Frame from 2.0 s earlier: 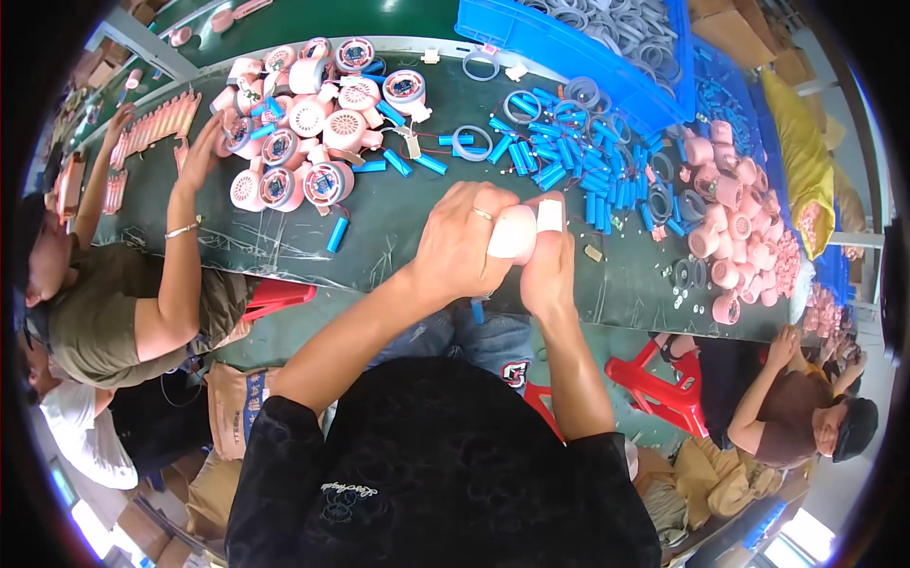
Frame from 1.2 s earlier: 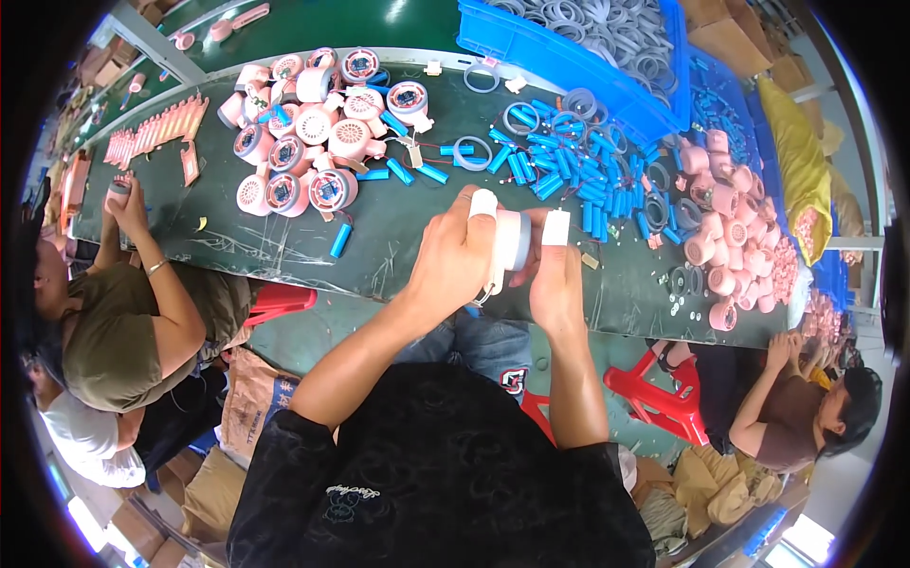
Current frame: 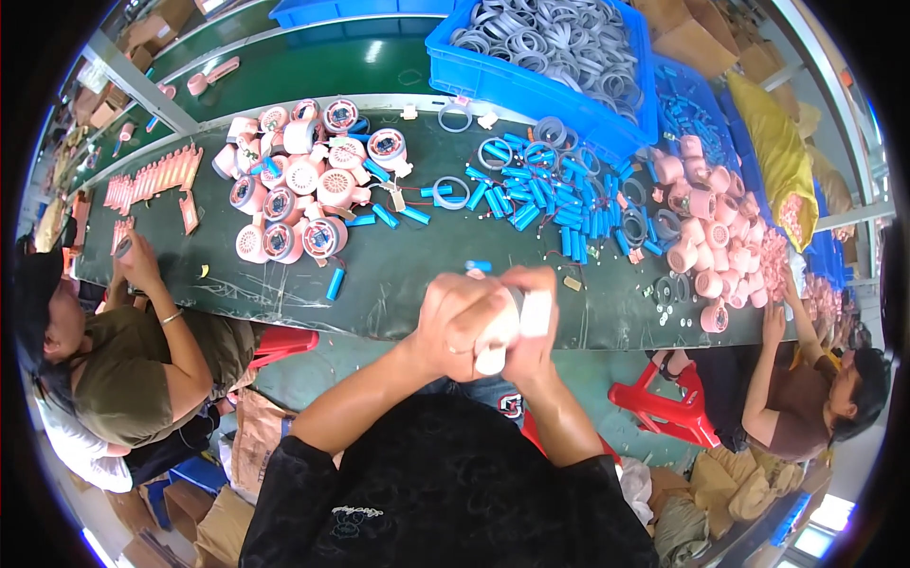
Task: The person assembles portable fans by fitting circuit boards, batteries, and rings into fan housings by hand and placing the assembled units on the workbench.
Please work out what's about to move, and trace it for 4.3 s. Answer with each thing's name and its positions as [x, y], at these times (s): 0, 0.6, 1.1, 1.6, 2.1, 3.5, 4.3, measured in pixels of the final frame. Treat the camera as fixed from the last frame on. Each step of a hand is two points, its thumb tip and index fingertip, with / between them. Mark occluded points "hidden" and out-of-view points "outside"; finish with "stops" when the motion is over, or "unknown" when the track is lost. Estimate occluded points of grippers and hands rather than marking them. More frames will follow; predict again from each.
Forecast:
pink fan housing with wired battery: [498, 315] [488, 277] [465, 257] [448, 252] [451, 279] [463, 264] [451, 274]
gray plastic ring: [516, 305] [499, 271] [486, 247] [529, 222] hidden hidden hidden
gray plastic ring: [454, 116] [454, 116] [454, 116] [454, 116] [454, 116] [454, 116] [477, 267]
left hand: [507, 327]/[502, 295] [494, 270]/[493, 257] [449, 214]/[469, 230] [428, 215]/[457, 232] [430, 245]/[453, 258] [486, 285]/[458, 243] [463, 265]/[484, 237]
right hand: [513, 306]/[508, 278] [513, 247]/[488, 258] [471, 252]/[498, 228] [569, 202]/[516, 194] unknown

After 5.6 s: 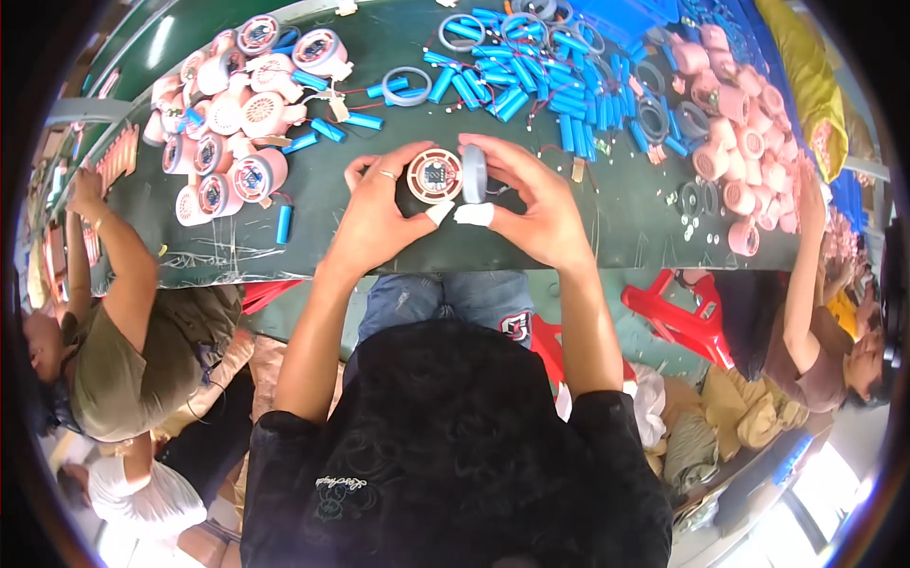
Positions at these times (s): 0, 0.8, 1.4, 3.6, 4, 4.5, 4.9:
gray plastic ring: [473, 175] [449, 173] [437, 179] [433, 174] [436, 183] stops
left hand: [441, 212]/[433, 151] [448, 213]/[432, 150] [442, 211]/[430, 145] [429, 179]/[428, 148] [428, 189]/[429, 160] [423, 192]/[426, 157] [420, 178]/[429, 158]
right hand: [473, 214]/[477, 136] [467, 205]/[451, 140] [466, 197]/[437, 147] [459, 152]/[456, 139] [450, 155]/[445, 148] [456, 167]/[451, 140] [447, 163]/[439, 162]

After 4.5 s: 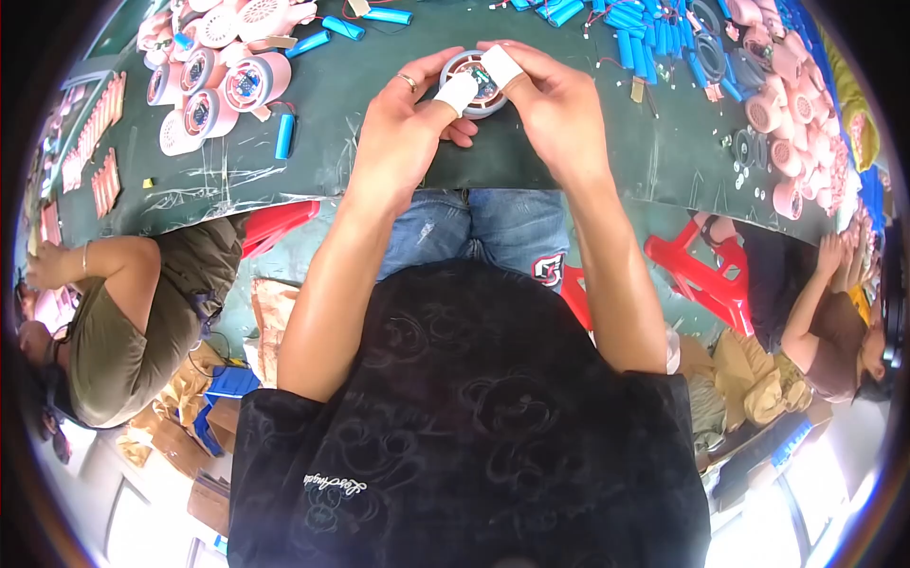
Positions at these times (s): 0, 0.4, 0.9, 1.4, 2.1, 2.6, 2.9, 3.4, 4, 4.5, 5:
pink fan housing with wired battery: [475, 85] [484, 88] [491, 48] [515, 58] [520, 67] [149, 95] [104, 148] [151, 119] [127, 108] stops
gray plastic ring: [475, 85] [484, 90] [498, 26] [551, 55] [548, 67] [147, 69] [98, 153] [144, 122] [124, 113] stops
pink fan housing with circuit board: hidden hidden hidden hidden hidden hidden hidden hidden hidden [511, 29] [499, 74]
left hand: [461, 94]/[464, 59] [458, 78]/[467, 62] [453, 29]/[469, 40] outside/[492, 34] [459, 19]/[490, 52] [184, 91]/[162, 47] [109, 149]/[95, 151] [144, 146]/[120, 141] [284, 140]/[254, 96] [520, 115]/[497, 37] [466, 129]/[469, 69]
right hand: [502, 69]/[495, 43] [489, 66]/[479, 67] [516, 17]/[499, 32] [575, 44]/outside [615, 31]/[540, 46] [538, 85]/[498, 82] [565, 106]/[556, 80] [774, 98]/[786, 81] [755, 19]/[775, 6] [602, 122]/[602, 59] [524, 136]/[522, 75]

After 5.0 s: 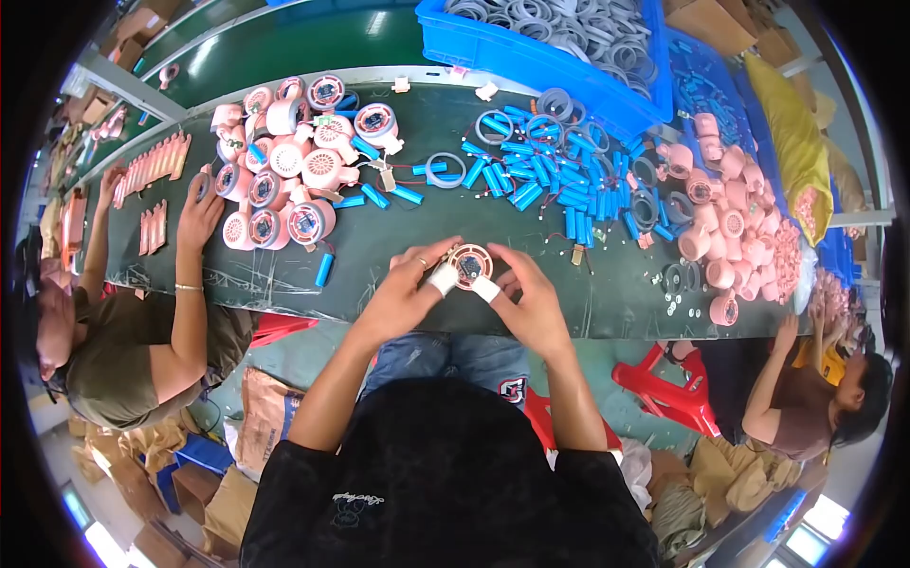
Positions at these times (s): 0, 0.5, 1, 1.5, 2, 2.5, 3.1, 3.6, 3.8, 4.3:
pink fan housing with circuit board: [469, 267] [481, 291] stops
blue battery with wire: hidden hidden hidden hidden hidden [511, 274] [507, 275] [502, 254] stops
left hand: [451, 286]/[457, 240] [433, 262]/[437, 238] [444, 247]/[456, 228] [473, 239]/[478, 226] [476, 234]/[483, 220] [476, 239]/[484, 226] [473, 244]/[485, 231] [457, 227]/[465, 201] [485, 258]/[491, 243] [506, 305]/[526, 298]
right hand: [490, 293]/[492, 248] [517, 256]/[505, 233] [533, 193]/[533, 183] [504, 242]/[502, 229] [501, 242]/[500, 228] [508, 246]/[502, 232] [508, 250]/[497, 236] [517, 236]/[524, 203] [514, 262]/[525, 235] [493, 317]/[507, 290]

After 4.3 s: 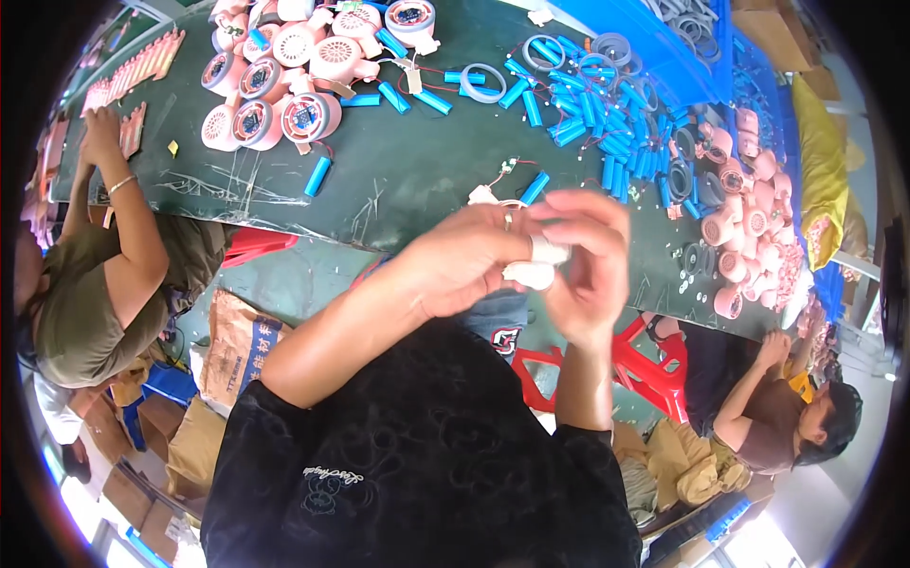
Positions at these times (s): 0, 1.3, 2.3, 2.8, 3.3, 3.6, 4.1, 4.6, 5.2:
blue battery with wire: [535, 187] [535, 187] [535, 187] [535, 187] [535, 187] [535, 187] [535, 187] [535, 187] [553, 245]
left hand: [542, 247]/[562, 243] [579, 355]/[617, 292] [614, 441]/[629, 441] [583, 394]/[595, 399] [560, 280]/[580, 290] [504, 254]/[528, 243] [430, 197]/[441, 171] [478, 194]/[482, 176] [470, 236]/[525, 192]
right hand: [523, 259]/[553, 229] [579, 306]/[534, 185] [557, 458]/[652, 375] [589, 393]/[603, 345] [590, 268]/[616, 213] [582, 267]/[613, 222] [574, 245]/[573, 233] [538, 231]/[536, 204] [641, 213]/[648, 188]

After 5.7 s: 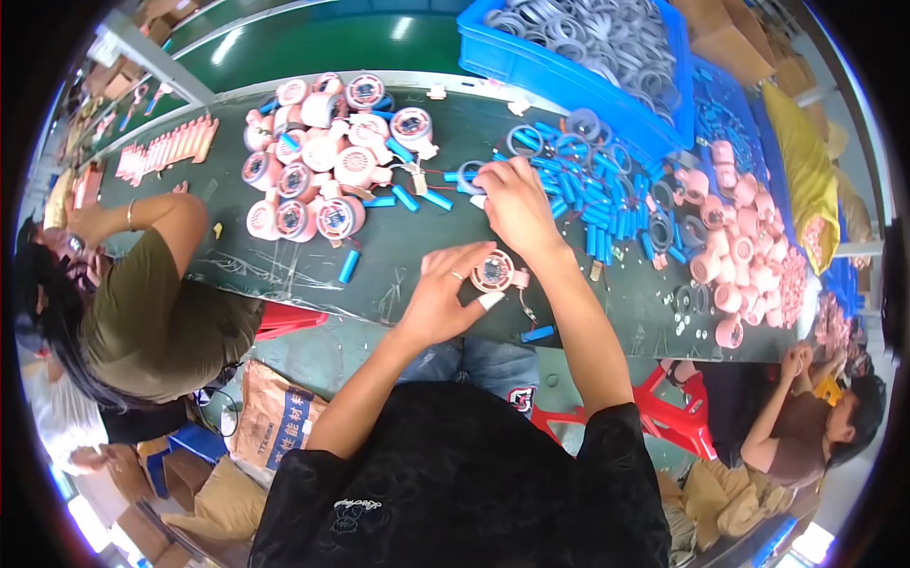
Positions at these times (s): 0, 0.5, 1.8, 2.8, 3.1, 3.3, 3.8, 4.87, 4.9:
blue battery with wire: [536, 334] [527, 322] [527, 322] [527, 322] [527, 322] [527, 322] hidden [522, 321] [521, 324]
gray plastic ring: [475, 177] [545, 257] [540, 281] [513, 257] [515, 262] [510, 262] [499, 259] stops
left hand: [493, 297]/[494, 247] [505, 265]/[517, 238] [495, 301]/[498, 241] [485, 288]/[489, 237] [484, 287]/[491, 236] [485, 288]/[490, 238] [488, 283]/[482, 221] [478, 268]/[490, 229] [479, 269]/[491, 228]
right hand: [496, 201]/[484, 182] [571, 289]/[565, 279] [531, 309]/[553, 265] [508, 289]/[515, 231] [509, 293]/[518, 235] [506, 291]/[517, 236] [494, 285]/[510, 236] [518, 265]/[522, 241] [517, 263]/[519, 241]

